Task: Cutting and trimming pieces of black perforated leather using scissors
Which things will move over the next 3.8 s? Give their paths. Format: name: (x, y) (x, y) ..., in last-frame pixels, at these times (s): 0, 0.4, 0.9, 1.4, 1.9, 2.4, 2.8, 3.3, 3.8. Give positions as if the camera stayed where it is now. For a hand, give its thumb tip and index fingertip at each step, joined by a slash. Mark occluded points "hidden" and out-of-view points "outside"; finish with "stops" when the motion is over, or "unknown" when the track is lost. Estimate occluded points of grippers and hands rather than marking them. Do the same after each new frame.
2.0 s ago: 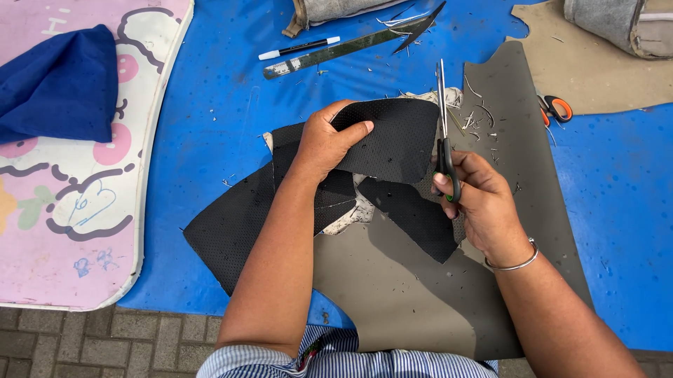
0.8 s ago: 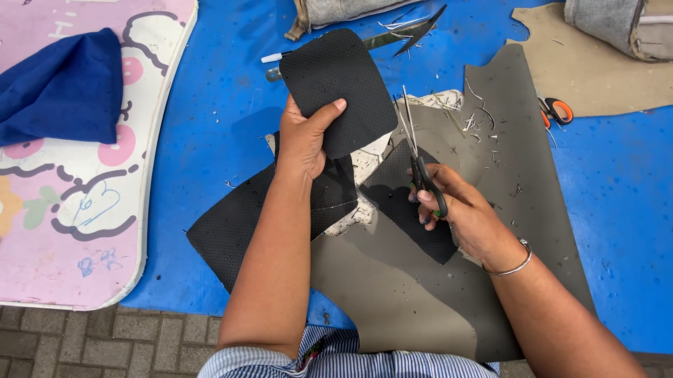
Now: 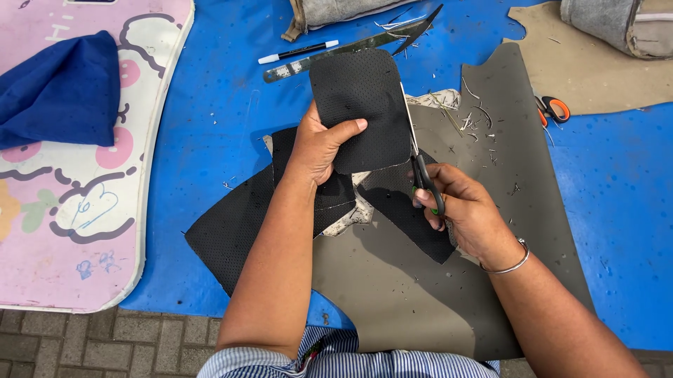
black perforated leather piece with rounded corners: (361, 110) (374, 120) (384, 137) (391, 187) (412, 150) (344, 101) (351, 106) (362, 116) (374, 129)
scissors with black and green handles: (416, 158) (425, 152) (435, 147) (471, 135) (496, 133) (427, 150) (420, 154) (428, 151) (436, 146)
left hand: (365, 123)/(347, 91) (373, 134)/(360, 103) (380, 151)/(375, 119) (386, 200)/(400, 163) (392, 139)/(383, 116) (316, 98)/(304, 80) (324, 102)/(314, 80) (336, 109)/(328, 87) (346, 117)/(340, 94)
right hand: (417, 193)/(414, 176) (423, 187)/(420, 172) (430, 182)/(428, 171) (441, 172)/(451, 146) (451, 155)/(468, 145) (426, 182)/(426, 165) (422, 189)/(419, 174) (424, 186)/(422, 171) (431, 180)/(428, 169)

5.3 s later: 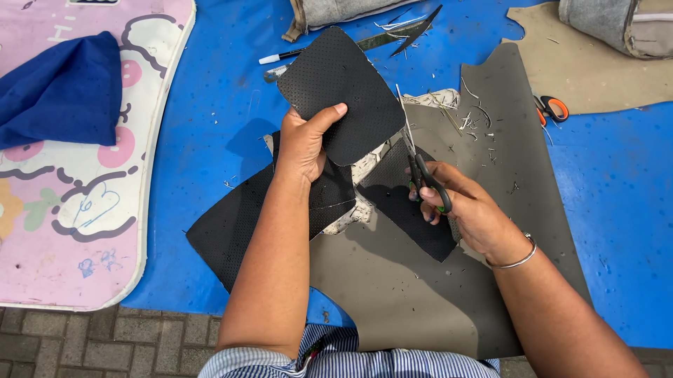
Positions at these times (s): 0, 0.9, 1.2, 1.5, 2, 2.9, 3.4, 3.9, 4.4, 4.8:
black perforated leather piece with rounded corners: (341, 97) (337, 99) (344, 105) (351, 112) (361, 119) (375, 136) (378, 141) (380, 145) (382, 148) (384, 158)
scissors with black and green handles: (413, 156) (411, 160) (409, 160) (411, 158) (418, 154) (427, 149) (431, 146) (434, 145) (435, 144) (482, 125)
left hand: (348, 107)/(330, 84) (342, 107)/(326, 85) (350, 113)/(336, 90) (355, 120)/(343, 98) (363, 127)/(353, 106) (375, 143)/(370, 120) (378, 147)/(375, 124) (380, 153)/(377, 133) (380, 154)/(377, 135) (383, 164)/(382, 145)
right hand: (424, 191)/(413, 174) (419, 195)/(410, 182) (415, 198)/(409, 181) (417, 195)/(414, 178) (422, 189)/(416, 176) (426, 184)/(421, 172) (428, 182)/(426, 171) (432, 181)/(429, 171) (433, 180)/(429, 172) (454, 159)/(459, 139)

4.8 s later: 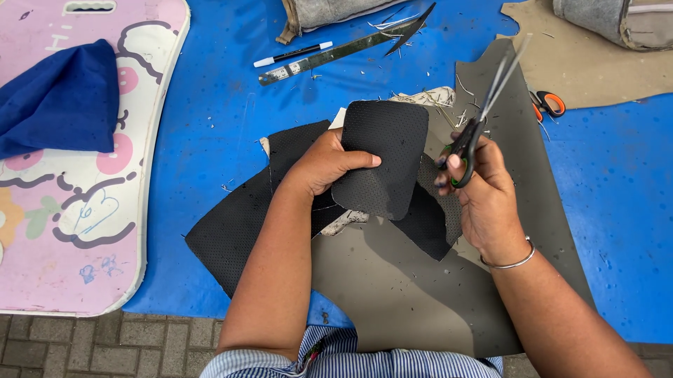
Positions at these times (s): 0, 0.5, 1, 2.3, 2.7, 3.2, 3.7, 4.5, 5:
black perforated leather piece with rounded corners: (381, 159) (409, 149) (342, 96) (365, 109) (396, 162) (406, 145) (354, 102) (351, 112) (362, 130)
scissors with black and green handles: (477, 124) (499, 131) (425, 145) (429, 144) (476, 127) (467, 133) (410, 155) (409, 156) (443, 132)
left hand: (379, 164)/(378, 146) (357, 105)/(395, 120) (330, 105)/(314, 90) (347, 112)/(338, 98) (377, 158)/(378, 136) (406, 159)/(405, 138) (351, 117)/(338, 89) (353, 120)/(347, 100) (361, 137)/(356, 119)
right hand: (450, 158)/(454, 138) (452, 155)/(471, 136) (423, 179)/(421, 161) (424, 177)/(420, 168) (441, 164)/(463, 134) (433, 164)/(454, 141) (409, 189)/(402, 171) (408, 188)/(400, 182) (433, 166)/(430, 152)

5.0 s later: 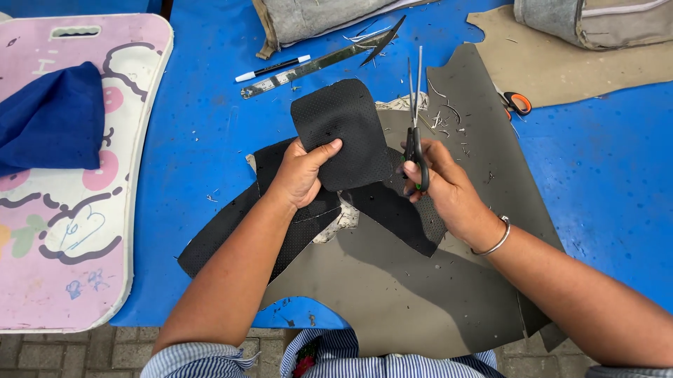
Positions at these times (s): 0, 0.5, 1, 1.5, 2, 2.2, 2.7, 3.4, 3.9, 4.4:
black perforated leather piece with rounded corners: (341, 133) (333, 142) (341, 126) (343, 135) (351, 140) (355, 145) (366, 164) (390, 164) (350, 129) (336, 122)
scissors with black and green handles: (414, 130) (428, 132) (400, 157) (400, 163) (403, 164) (404, 159) (425, 144) (470, 129) (431, 141) (405, 161)
left hand: (340, 140)/(334, 124) (333, 143)/(326, 127) (339, 134)/(329, 115) (337, 140)/(328, 120) (354, 146)/(342, 126) (357, 152)/(347, 130) (363, 170)/(358, 143) (403, 224)/(417, 183) (362, 147)/(367, 130) (357, 144)/(359, 125)
right hand: (407, 163)/(405, 151) (421, 159)/(414, 150) (407, 187)/(398, 177) (404, 196)/(396, 184) (403, 201)/(400, 183) (404, 194)/(400, 177) (414, 180)/(412, 159) (430, 159)/(447, 136) (415, 177)/(417, 158) (407, 195)/(395, 180)

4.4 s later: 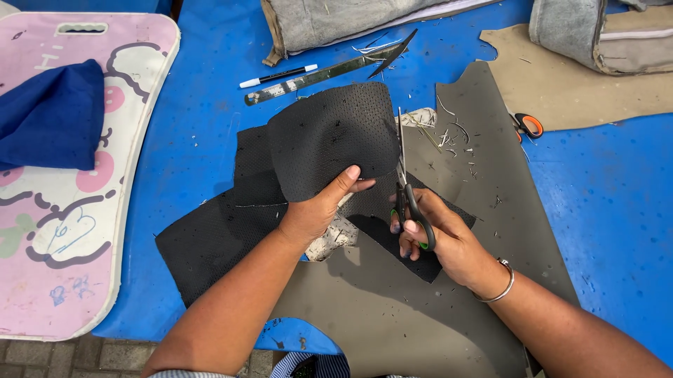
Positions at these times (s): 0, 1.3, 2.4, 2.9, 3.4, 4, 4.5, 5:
black perforated leather piece with rounded corners: (334, 140) (336, 138) (348, 148) (351, 148) (323, 143) (309, 119) (314, 128) (322, 132)
scissors with black and green handles: (405, 185) (405, 180) (414, 177) (407, 182) (393, 193) (392, 193) (390, 190) (395, 188)
left hand: (356, 164)/(358, 144) (358, 161)/(366, 154) (369, 174)/(379, 163) (346, 157)/(340, 133) (312, 133)/(294, 118) (316, 135)/(294, 117) (320, 138)/(302, 121) (325, 142)/(309, 125)
right hand: (405, 221)/(394, 203) (402, 221)/(396, 201) (409, 215)/(403, 193) (404, 221)/(403, 198) (401, 230)/(391, 207) (399, 229)/(389, 210) (400, 228)/(394, 207) (401, 225)/(395, 207)

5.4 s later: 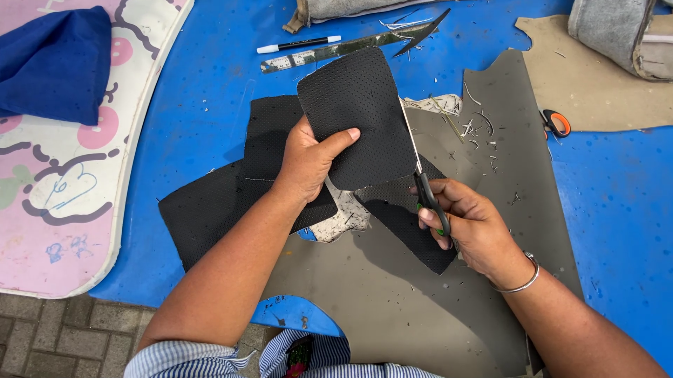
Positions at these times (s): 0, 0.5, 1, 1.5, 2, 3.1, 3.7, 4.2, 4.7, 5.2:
black perforated leather piece with rounded corners: (356, 119) (365, 125) (359, 139) (384, 146) (379, 150) (383, 160) (389, 175) (395, 215) (409, 148) (373, 112)
scissors with black and green handles: (421, 173) (424, 171) (410, 182) (427, 186) (429, 173) (439, 169) (444, 166) (451, 166) (470, 142) (435, 165)
left hand: (356, 131)/(344, 110) (364, 139)/(354, 114) (369, 148)/(361, 126) (376, 156)/(373, 132) (377, 158)/(375, 136) (380, 169)/(380, 142) (382, 185)/(388, 157) (386, 221)/(401, 201) (379, 159)/(375, 156) (351, 129)/(340, 130)
right hand: (419, 212)/(415, 192) (422, 209)/(417, 191) (414, 216)/(419, 185) (419, 228)/(411, 196) (428, 213)/(427, 188) (438, 202)/(430, 194) (441, 201)/(436, 186) (438, 199)/(452, 157) (456, 175)/(465, 153) (430, 204)/(424, 189)

